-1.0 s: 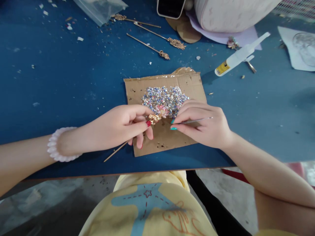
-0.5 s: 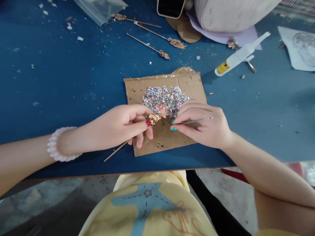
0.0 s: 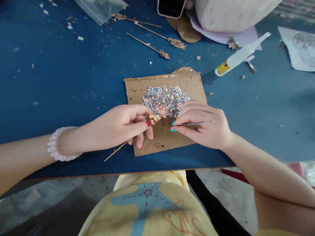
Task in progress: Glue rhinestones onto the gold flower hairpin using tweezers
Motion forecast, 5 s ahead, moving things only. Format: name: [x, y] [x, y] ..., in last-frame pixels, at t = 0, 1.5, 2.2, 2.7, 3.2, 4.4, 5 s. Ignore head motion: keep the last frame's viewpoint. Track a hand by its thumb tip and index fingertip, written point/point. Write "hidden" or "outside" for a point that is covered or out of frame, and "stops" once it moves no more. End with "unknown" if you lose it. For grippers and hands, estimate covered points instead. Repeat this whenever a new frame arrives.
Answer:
metal tweezers: [190, 123] [192, 117] [183, 114] [184, 114] [192, 113] [192, 114] [193, 115]
left hand: [150, 123]/[154, 126] [150, 121]/[153, 124] [149, 122]/[155, 120] [149, 122]/[154, 120] [147, 126]/[156, 122] [148, 127]/[158, 118] [148, 127]/[158, 119]
right hand: [170, 125]/[176, 130] [170, 118]/[175, 124] [165, 115]/[168, 120] [165, 117]/[168, 121] [170, 116]/[173, 119] [169, 117]/[172, 121] [169, 117]/[173, 123]

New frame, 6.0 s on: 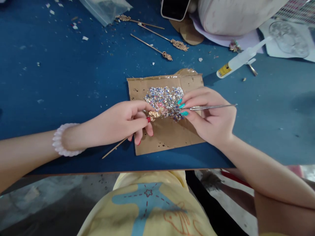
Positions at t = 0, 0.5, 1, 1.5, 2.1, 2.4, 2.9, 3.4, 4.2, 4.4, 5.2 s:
metal tweezers: [203, 108] [198, 102] [196, 104] [189, 105] [191, 106] [191, 106] [191, 105] [196, 102] [196, 102] [196, 103] [209, 83]
left hand: [150, 125]/[158, 119] [150, 121]/[156, 116] [150, 120]/[156, 115] [150, 119]/[155, 114] stops
right hand: [180, 109]/[181, 111] [179, 104]/[181, 106] [179, 107]/[179, 109] [173, 106]/[173, 110] [173, 107]/[174, 110] [175, 106]/[174, 110] [175, 107]/[175, 110] [180, 104]/[179, 107] [180, 103]/[179, 107] [180, 105]/[178, 109] [190, 87]/[194, 88]

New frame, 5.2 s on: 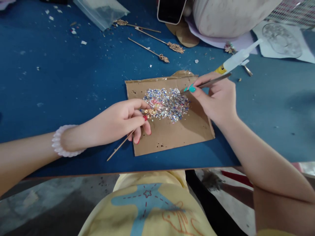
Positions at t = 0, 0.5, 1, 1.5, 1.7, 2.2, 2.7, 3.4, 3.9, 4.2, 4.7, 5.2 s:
gold flower hairpin: [149, 113] [145, 103] [146, 104] stops
metal tweezers: [205, 84] [202, 88] [189, 104] [190, 103] [191, 103] [190, 103] [189, 105] [187, 106] stops
left hand: [148, 120]/[151, 114] [143, 109]/[147, 104] [143, 111]/[149, 106] [145, 112]/[149, 106] [145, 112]/[149, 106] [145, 111]/[150, 107] [145, 113]/[149, 107] stops
right hand: [186, 88]/[190, 88] [184, 92]/[189, 92] [175, 107]/[174, 110] [175, 106]/[174, 109] [175, 107]/[175, 109] [175, 107]/[175, 110] [175, 108]/[173, 111] [173, 109]/[172, 112] stops

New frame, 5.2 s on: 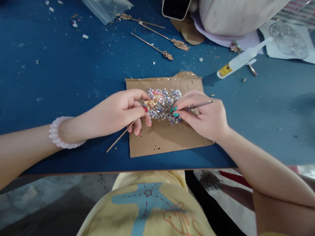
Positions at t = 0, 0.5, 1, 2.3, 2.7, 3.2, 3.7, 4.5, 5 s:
gold flower hairpin: [150, 104] [150, 106] [154, 119] [156, 123] stops
metal tweezers: [191, 107] [198, 105] [206, 112] [201, 121] [200, 122] [200, 124] [200, 124] [202, 127] [202, 127]
left hand: [149, 112]/[152, 107] [150, 115]/[153, 109] [152, 128]/[158, 121] [152, 133]/[161, 126] [151, 129]/[162, 125] [153, 133]/[162, 125] [153, 133]/[162, 127] [151, 131]/[163, 126] [150, 131]/[163, 125]
right hand: [175, 109]/[174, 113] [178, 108]/[179, 112] [180, 117]/[182, 121] [172, 123]/[175, 126] [171, 123]/[175, 127] [170, 124]/[176, 127] [170, 124]/[175, 128] [171, 127]/[176, 131] [171, 128]/[176, 132]

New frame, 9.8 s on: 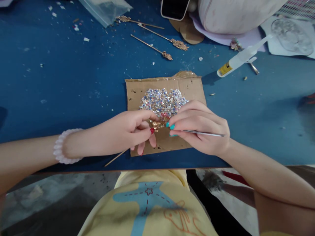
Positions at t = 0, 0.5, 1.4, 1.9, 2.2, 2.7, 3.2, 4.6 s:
gold flower hairpin: [156, 125] [156, 125] [153, 115] stops
metal tweezers: [195, 132] [199, 130] [208, 103] [200, 99] [199, 99] [202, 99] [205, 102] [204, 104]
left hand: [153, 134]/[164, 125] [153, 134]/[163, 127] [151, 124]/[154, 117] [151, 122]/[156, 116] [150, 121]/[154, 117] stops
right hand: [168, 131]/[172, 132] [171, 129]/[174, 133] [187, 105]/[188, 106] [184, 103]/[185, 103] [184, 102]/[184, 103] [187, 102]/[186, 102] [189, 106]/[187, 107] [187, 107]/[187, 109]

